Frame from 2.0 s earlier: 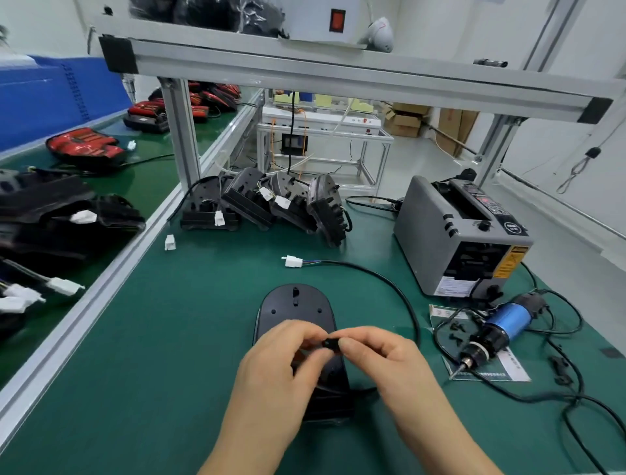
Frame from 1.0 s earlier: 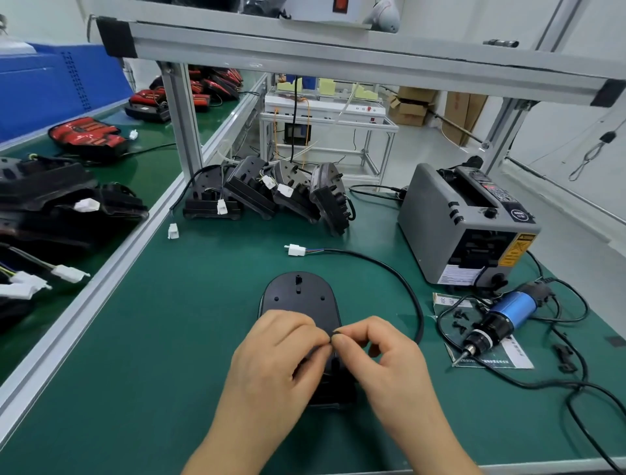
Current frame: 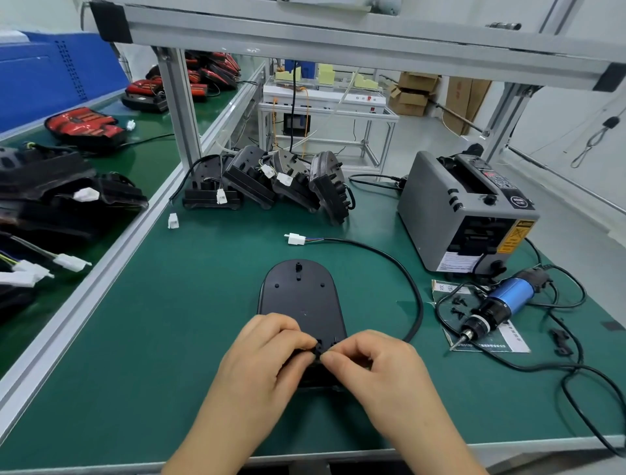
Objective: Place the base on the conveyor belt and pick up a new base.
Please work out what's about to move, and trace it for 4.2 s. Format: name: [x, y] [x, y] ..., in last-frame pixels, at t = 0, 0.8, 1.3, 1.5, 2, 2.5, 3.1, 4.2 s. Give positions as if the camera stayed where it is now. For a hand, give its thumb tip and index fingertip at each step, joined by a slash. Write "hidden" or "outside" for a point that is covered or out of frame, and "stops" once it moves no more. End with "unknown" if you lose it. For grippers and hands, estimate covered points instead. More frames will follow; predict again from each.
small black cable clip: [319, 351] [318, 349] [321, 337] [320, 346] [316, 345] stops
right hand: [319, 355]/[326, 370] [319, 343]/[328, 354] [314, 349]/[332, 342] [318, 355]/[330, 357] [315, 351]/[321, 349] [406, 299]/[406, 303] [452, 299]/[458, 304] [319, 341]/[322, 338]

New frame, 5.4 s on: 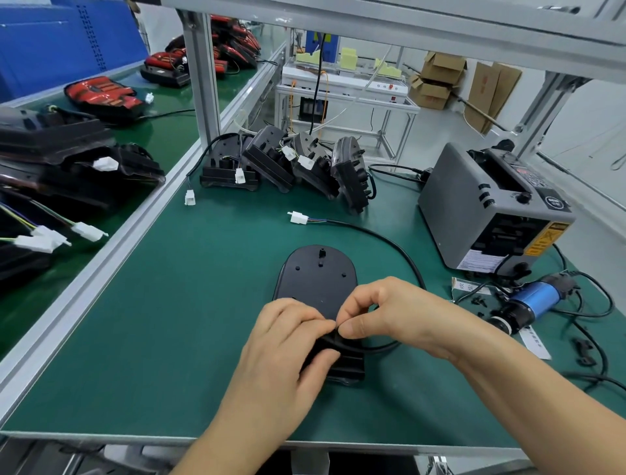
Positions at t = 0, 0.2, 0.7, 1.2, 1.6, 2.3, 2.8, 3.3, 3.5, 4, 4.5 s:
left hand: [333, 345]/[332, 327] [324, 342]/[321, 306] [326, 338]/[325, 311] [325, 339]/[323, 315] [324, 338]/[322, 316] [346, 338]/[329, 331] [313, 337]/[323, 336] [317, 333]/[325, 334] [322, 333]/[324, 335] [326, 337]/[330, 331] [324, 339]/[329, 334]
right hand: [334, 333]/[337, 329] [333, 332]/[335, 328] [335, 321]/[336, 318] [331, 320]/[331, 318] [330, 323]/[332, 320] [328, 325]/[333, 318] [330, 323]/[334, 317] [327, 321]/[331, 316] [325, 308]/[327, 311] [531, 277]/[561, 302] [524, 290]/[538, 304]

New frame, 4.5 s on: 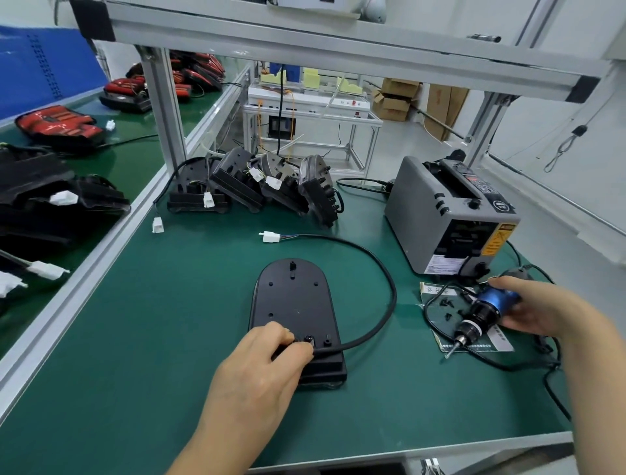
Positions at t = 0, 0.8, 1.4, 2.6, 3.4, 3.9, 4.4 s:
blue and black electric screwdriver: [491, 306] [506, 232] [362, 204] [328, 207] [367, 207] [503, 286] [497, 299]
right hand: [484, 288]/[499, 300] [535, 192]/[508, 194] [380, 173]/[376, 161] [321, 185]/[328, 170] [403, 171]/[396, 166] [512, 254]/[503, 262] [491, 269]/[496, 286]

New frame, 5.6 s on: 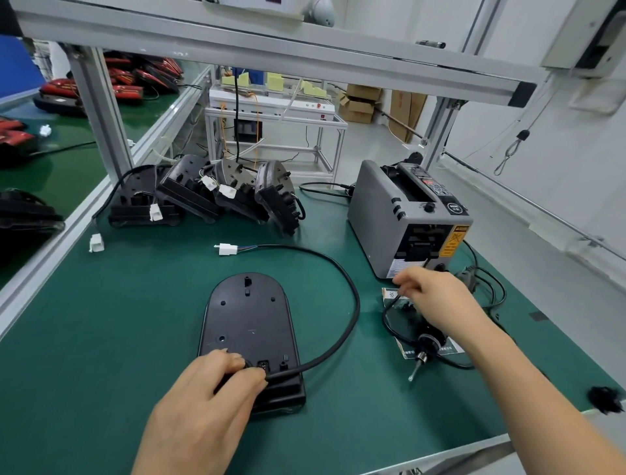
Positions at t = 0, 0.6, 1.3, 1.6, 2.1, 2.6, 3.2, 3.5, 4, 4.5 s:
small piece of black tape: hidden hidden hidden [420, 250] [344, 278] [271, 309] [213, 339] [216, 338] stops
left hand: [261, 378]/[263, 373] [260, 378]/[262, 375] [259, 379]/[260, 373] [259, 380]/[260, 374] [257, 382]/[264, 372] [191, 329]/[206, 312] [198, 345]/[208, 304] stops
right hand: [409, 285]/[394, 280] [431, 247]/[429, 252] [429, 239]/[431, 242] [424, 248]/[425, 252] [345, 279]/[354, 283] [268, 311]/[279, 309] [217, 337]/[217, 342] [222, 333]/[221, 339] [223, 331]/[223, 339] [227, 328]/[226, 340]

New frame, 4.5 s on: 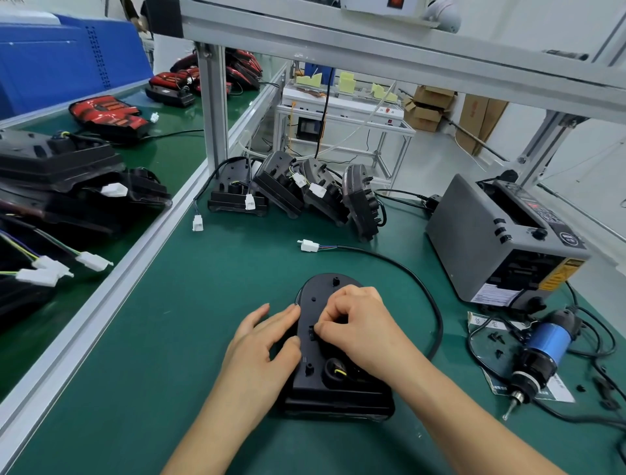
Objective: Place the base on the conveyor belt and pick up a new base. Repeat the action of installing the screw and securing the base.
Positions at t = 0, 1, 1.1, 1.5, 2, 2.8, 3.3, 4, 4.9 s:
black plastic base with cable: [335, 347] [335, 347] [335, 347] [335, 347] [335, 347] [335, 347] [351, 349] [374, 354] [373, 322]
small black cable clip: [357, 371] [357, 371] [357, 371] [357, 371] [357, 371] [357, 371] [370, 382] [408, 392] [391, 356]
small piece of black tape: [313, 333] [312, 333] [312, 333] [315, 331] hidden hidden hidden [346, 351] [349, 312]
left hand: [291, 335]/[303, 301] [293, 335]/[304, 299] [293, 335]/[304, 300] [281, 342]/[315, 303] [253, 381]/[314, 324] [308, 320]/[297, 326] [321, 323]/[321, 303] [239, 270]/[245, 272] [335, 337]/[356, 307]
right hand: [318, 324]/[318, 336] [314, 324]/[318, 334] [314, 323]/[318, 333] [347, 313]/[329, 316] [380, 337]/[360, 319] [405, 352]/[408, 335] [370, 332]/[377, 319] [389, 327]/[390, 299] [388, 304]/[390, 291]

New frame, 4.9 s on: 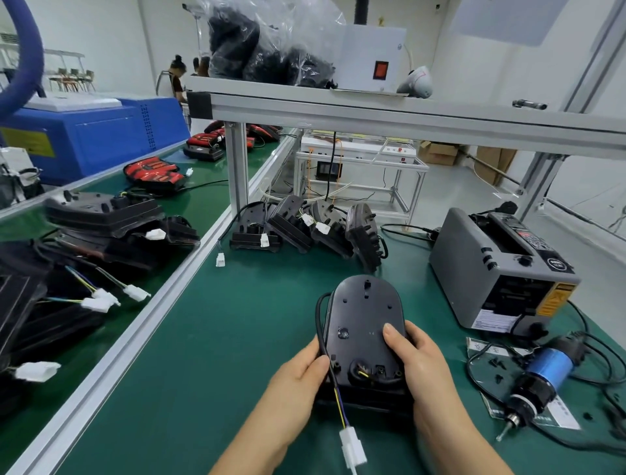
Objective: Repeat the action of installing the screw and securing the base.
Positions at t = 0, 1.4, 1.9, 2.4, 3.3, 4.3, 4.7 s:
black plastic base with cable: [366, 342] [295, 316] [33, 212] [8, 225] [34, 241] hidden hidden
small black cable clip: [379, 372] [321, 323] hidden hidden hidden hidden hidden
small piece of black tape: [343, 333] [275, 313] hidden hidden hidden hidden hidden
left hand: [330, 354]/[346, 326] [283, 344]/[280, 342] [43, 234]/[49, 239] [29, 235]/[3, 250] [30, 252]/outside [266, 290]/[267, 305] [322, 292]/[319, 302]
right hand: [380, 326]/[386, 316] [379, 336]/[365, 335] [377, 337]/[362, 339] [374, 337]/[361, 333] [373, 343]/[361, 342] [373, 334]/[371, 325] [364, 255]/[390, 236]

